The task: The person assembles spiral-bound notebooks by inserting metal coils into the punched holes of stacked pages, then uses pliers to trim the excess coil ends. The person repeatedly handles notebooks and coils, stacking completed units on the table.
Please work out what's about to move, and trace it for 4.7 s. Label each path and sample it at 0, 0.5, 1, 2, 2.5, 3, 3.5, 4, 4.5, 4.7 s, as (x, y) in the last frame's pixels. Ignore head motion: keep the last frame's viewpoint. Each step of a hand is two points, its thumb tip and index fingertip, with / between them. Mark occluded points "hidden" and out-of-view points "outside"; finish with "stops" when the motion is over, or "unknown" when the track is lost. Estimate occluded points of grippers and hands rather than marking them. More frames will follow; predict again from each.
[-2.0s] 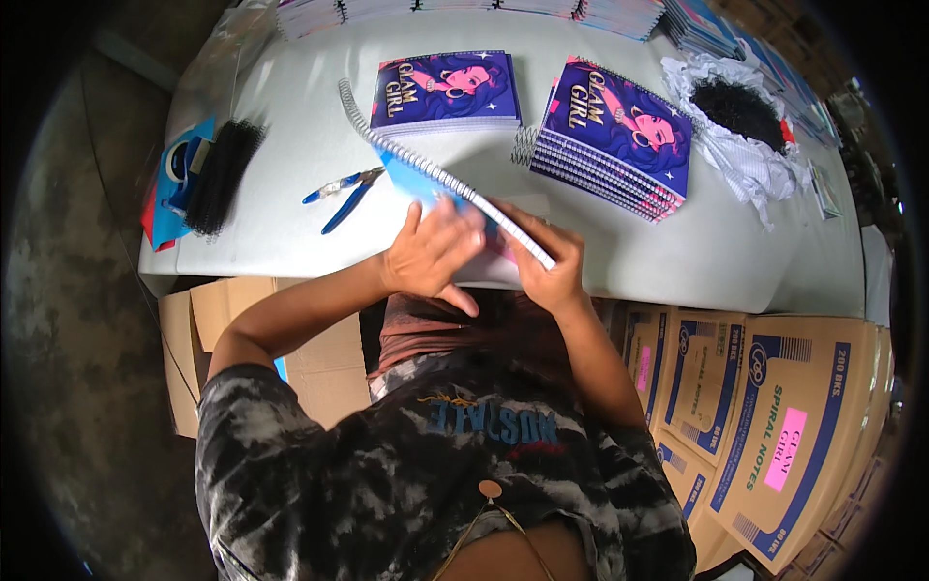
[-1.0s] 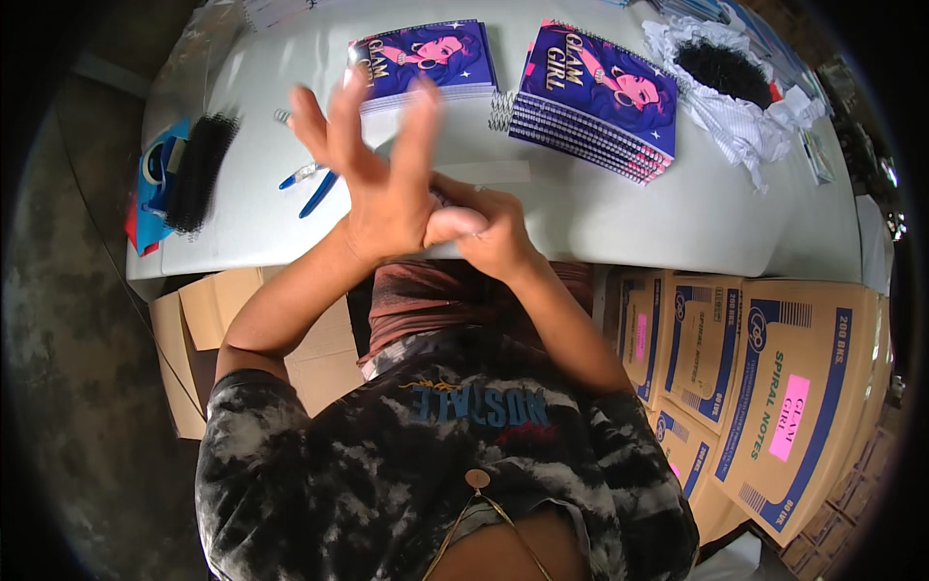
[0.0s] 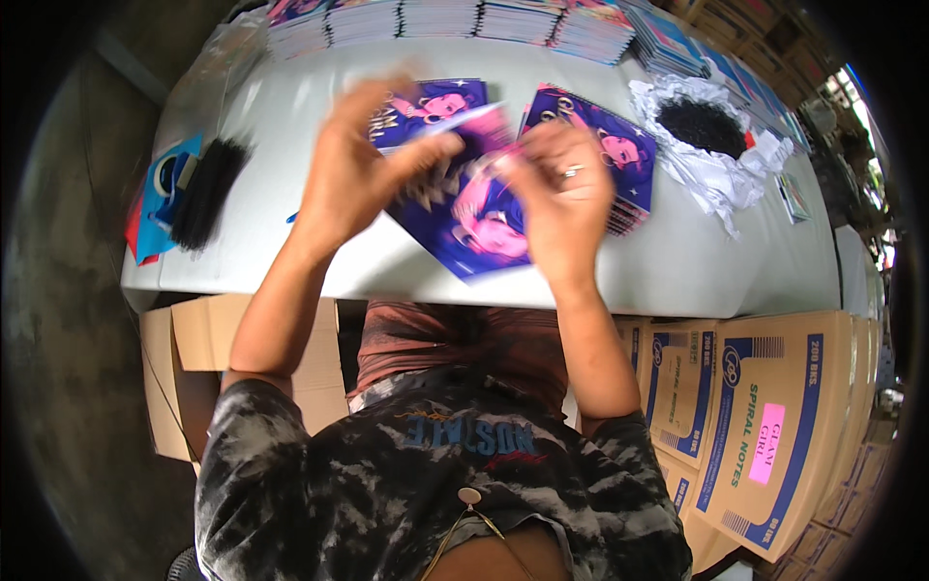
purple and blue Glam Girl notebook: (467, 200) (608, 120) (586, 142) stops
purple and blue Glam Girl notebook: (430, 107) (430, 107) (430, 107) (458, 204) (480, 199) (479, 201) (485, 204) (487, 204) (485, 214) (469, 222)
black spiral coil: (559, 154) (584, 170) (572, 177) (564, 176) stops
black spiral coil: hidden hidden hidden hidden (285, 160) (329, 187) (322, 177) (316, 172) (347, 149) (361, 139)
bunch of black spiral coils: (215, 190) (215, 190) (215, 190) (228, 199) (249, 199) (270, 190) stops
left hand: (449, 138)/(416, 99) (586, 35)/(549, 12) (510, 115)/(500, 121) (246, 181)/(228, 177) (296, 131)/(305, 131) (378, 143)/(381, 163) (402, 153)/(405, 124) (400, 154)/(411, 136) (426, 179)/(411, 104) (433, 247)/(399, 161)
right hand: (508, 164)/(539, 138) (660, 187)/(670, 194) (631, 193)/(654, 184) (520, 213)/(521, 185) (533, 213)/(532, 186) (532, 216)/(529, 189) (535, 222)/(534, 199) (538, 221)/(534, 198) (530, 237)/(520, 210) (512, 247)/(506, 220)

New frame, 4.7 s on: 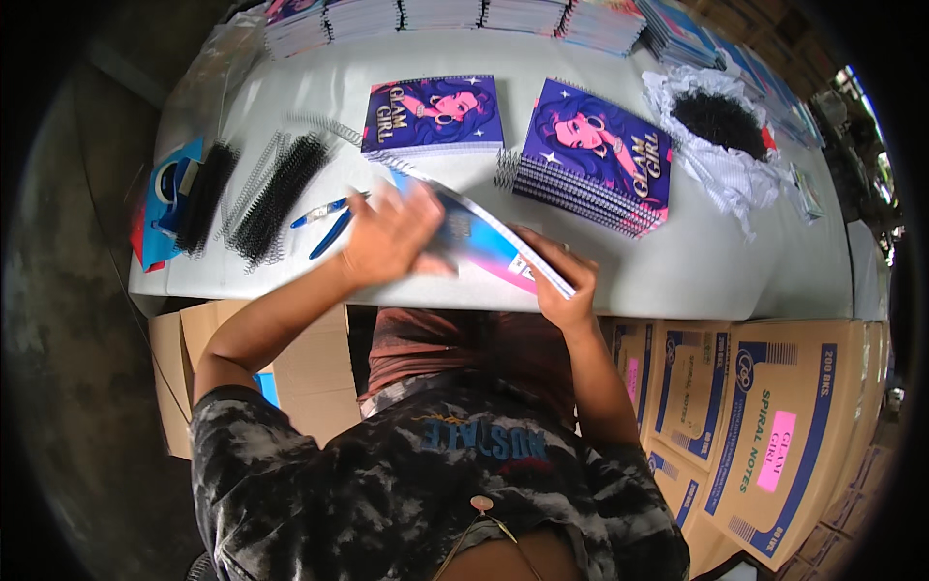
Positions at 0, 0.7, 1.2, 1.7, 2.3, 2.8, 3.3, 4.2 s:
purple and blue Glam Girl notebook: (479, 232) (458, 260) (436, 242) (424, 228) (455, 194) (428, 278) (469, 282) (595, 134)
black spiral coil: (363, 142) (375, 211) (368, 202) (412, 205) (446, 202) (486, 230) (534, 255) (611, 96)
left hand: (443, 253)/(403, 166) (429, 282)/(397, 194) (425, 322)/(430, 220) (466, 358)/(469, 259) (410, 293)/(403, 240) (391, 231)/(399, 216) (454, 235)/(460, 228) (518, 96)/(500, 87)
right hand: (525, 254)/(519, 227) (505, 268)/(487, 242) (482, 263)/(467, 230) (462, 263)/(454, 223) (401, 315)/(390, 220) (420, 242)/(422, 220) (486, 250)/(503, 227) (664, 183)/(684, 177)

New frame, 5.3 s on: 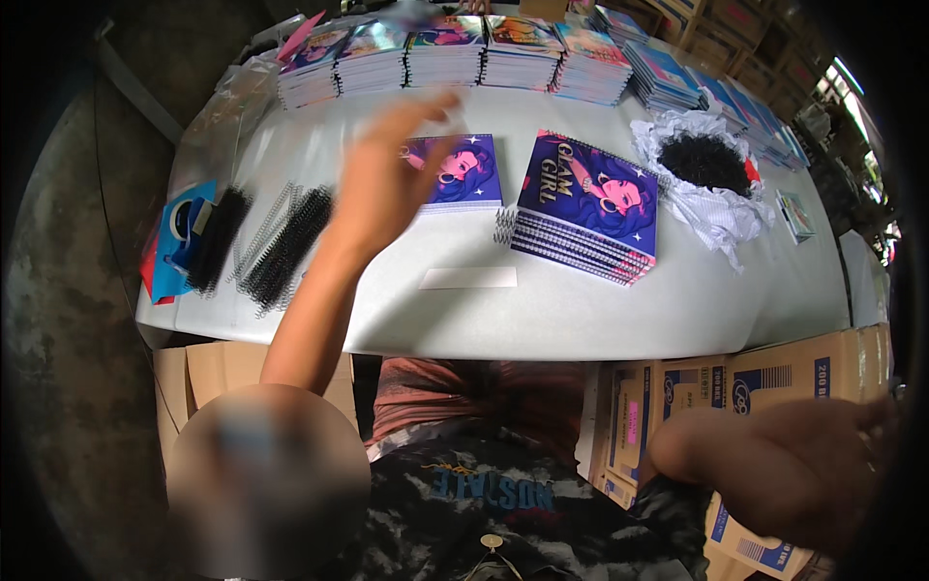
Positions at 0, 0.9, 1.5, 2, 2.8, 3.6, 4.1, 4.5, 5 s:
purple and blue Glam Girl notebook: (447, 170) (467, 273) (475, 274) (480, 272) (454, 280) (456, 307) (461, 316) (441, 310) (422, 288)
black spiral coil: hidden (256, 233) (376, 291) (346, 258) (344, 233) (363, 248) (341, 247) (356, 261) (395, 263)
left hand: (482, 174)/(469, 101) (264, 227)/(253, 228) (397, 284)/(382, 228) (373, 233)/(379, 256) (363, 245)/(372, 222) (423, 333)/(382, 264) (442, 366)/(408, 278) (446, 392)/(430, 328) (465, 412)/(478, 349)

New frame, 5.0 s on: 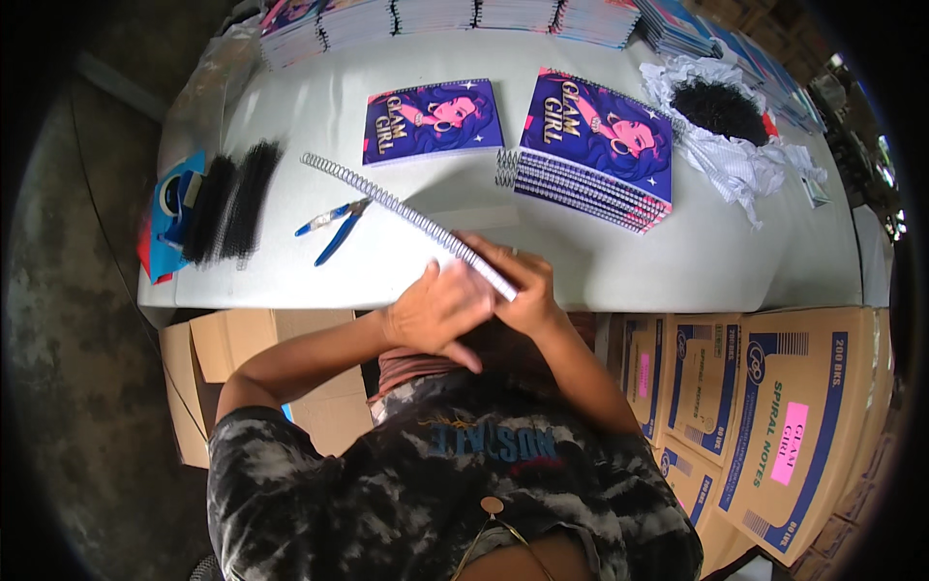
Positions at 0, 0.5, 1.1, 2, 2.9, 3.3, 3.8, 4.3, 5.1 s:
purple and blue Glam Girl notebook: (428, 232) (406, 232) (443, 269) (604, 130) stops
purple and blue Glam Girl notebook: (431, 121) (431, 121) (431, 121) (431, 121) (435, 118) (432, 109) (399, 74) (469, 222) (476, 219)
loose notebook front cover: hidden hidden hidden hidden outside (421, 45) hidden hidden hidden
black spiral coil: (399, 208) (389, 215) (484, 215) (591, 169) stops
left hand: (475, 366)/(489, 298) (495, 324)/(472, 220) (403, 195)/(408, 181) (538, 126)/(528, 129) (484, 154)/(477, 130) (467, 138)/(466, 117) (309, 133)/(286, 111) (415, 226)/(409, 198) (263, 174)/(250, 172)
right hand: (466, 274)/(466, 228) (451, 271)/(444, 225) (432, 214)/(438, 196) (660, 185)/(672, 171) outside (460, 52)/(451, 46) (529, 172)/(537, 134) (505, 244)/(511, 230) (532, 227)/(529, 193)

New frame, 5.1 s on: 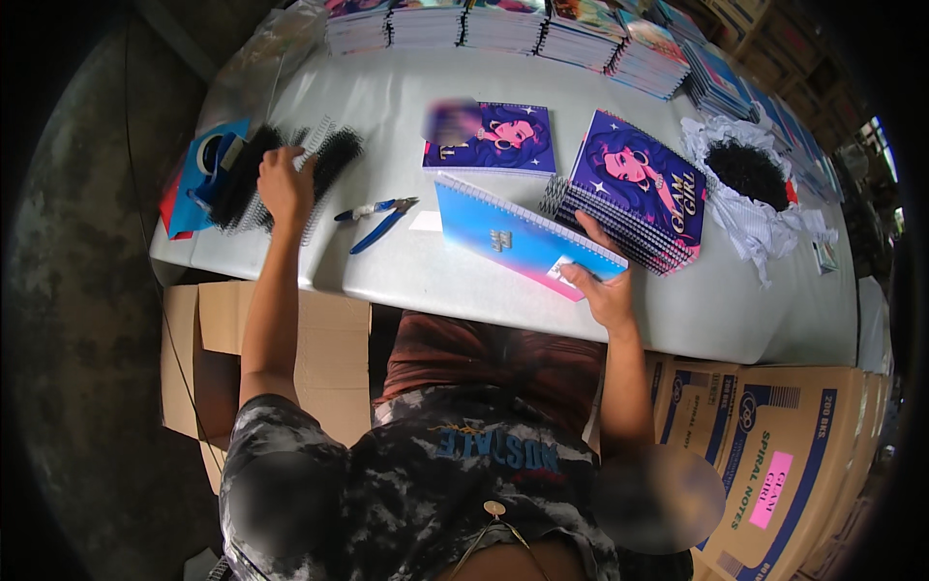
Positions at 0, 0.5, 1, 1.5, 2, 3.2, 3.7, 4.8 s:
purple and blue Glam Girl notebook: (523, 241) (522, 237) (521, 240) (498, 258) (496, 282) (494, 282) (494, 257) (495, 251)
black spiral coil: (293, 167) (388, 198) (379, 190) (407, 177) (401, 196) (434, 236) (455, 206) (484, 225)
left hand: (311, 156)/(299, 151) (426, 172)/(422, 190) (424, 195)/(443, 156) (449, 268)/(419, 183) (408, 244)/(313, 160) (485, 348)/(477, 258) (482, 372)/(511, 301) (573, 280)/(550, 189)
right hand: (570, 258)/(572, 226) (567, 255)/(567, 229) (563, 263)/(562, 239) (530, 294)/(526, 258) (508, 315)/(511, 283) (518, 296)/(514, 270) (510, 288)/(516, 253) (517, 272)/(510, 244)

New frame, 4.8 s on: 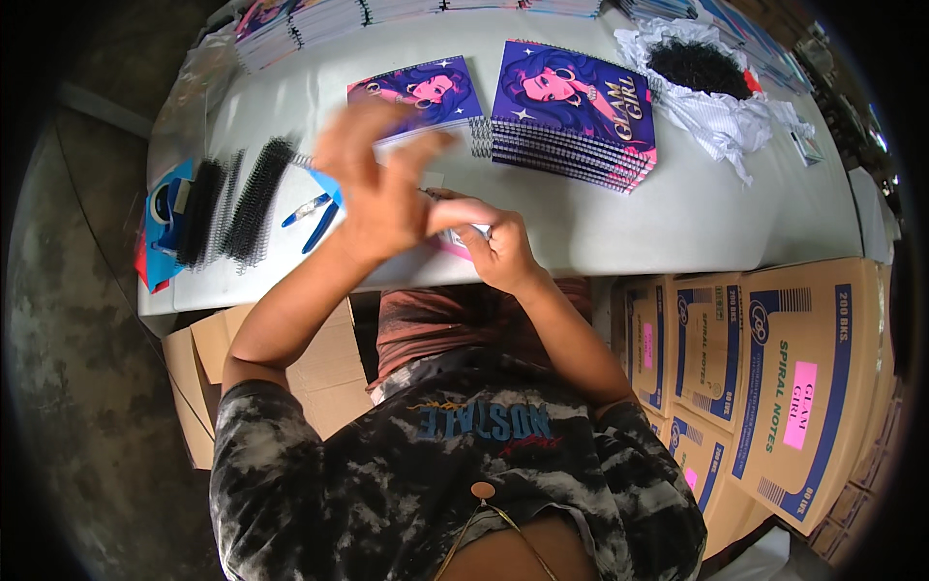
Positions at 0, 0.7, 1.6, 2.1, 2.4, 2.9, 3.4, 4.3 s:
purple and blue Glam Girl notebook: (418, 211) (394, 165) (477, 228) (578, 89) stops
purple and blue Glam Girl notebook: (417, 94) (417, 94) (417, 94) (417, 94) (417, 94) (398, 110) (444, 192) (440, 179)
black spiral coil: (380, 189) (391, 150) (531, 195) (586, 50) stops
black spiral coil: hidden hidden hidden hidden hidden hidden (271, 194) (304, 195)
left hand: (495, 217)/(436, 129) (440, 275)/(402, 184) (452, 174)/(448, 160) (513, 80)/(501, 75) (479, 80)/(464, 88) (323, 158)/(331, 146) (303, 177)/(291, 159) (312, 166)/(330, 186)
right hand: (451, 225)/(436, 199) (419, 305)/(404, 177) (472, 189)/(479, 172) (647, 128)/(647, 118) (641, 144)/(660, 147) (503, 158)/(465, 139) (486, 203)/(481, 187) (483, 181)/(475, 155)

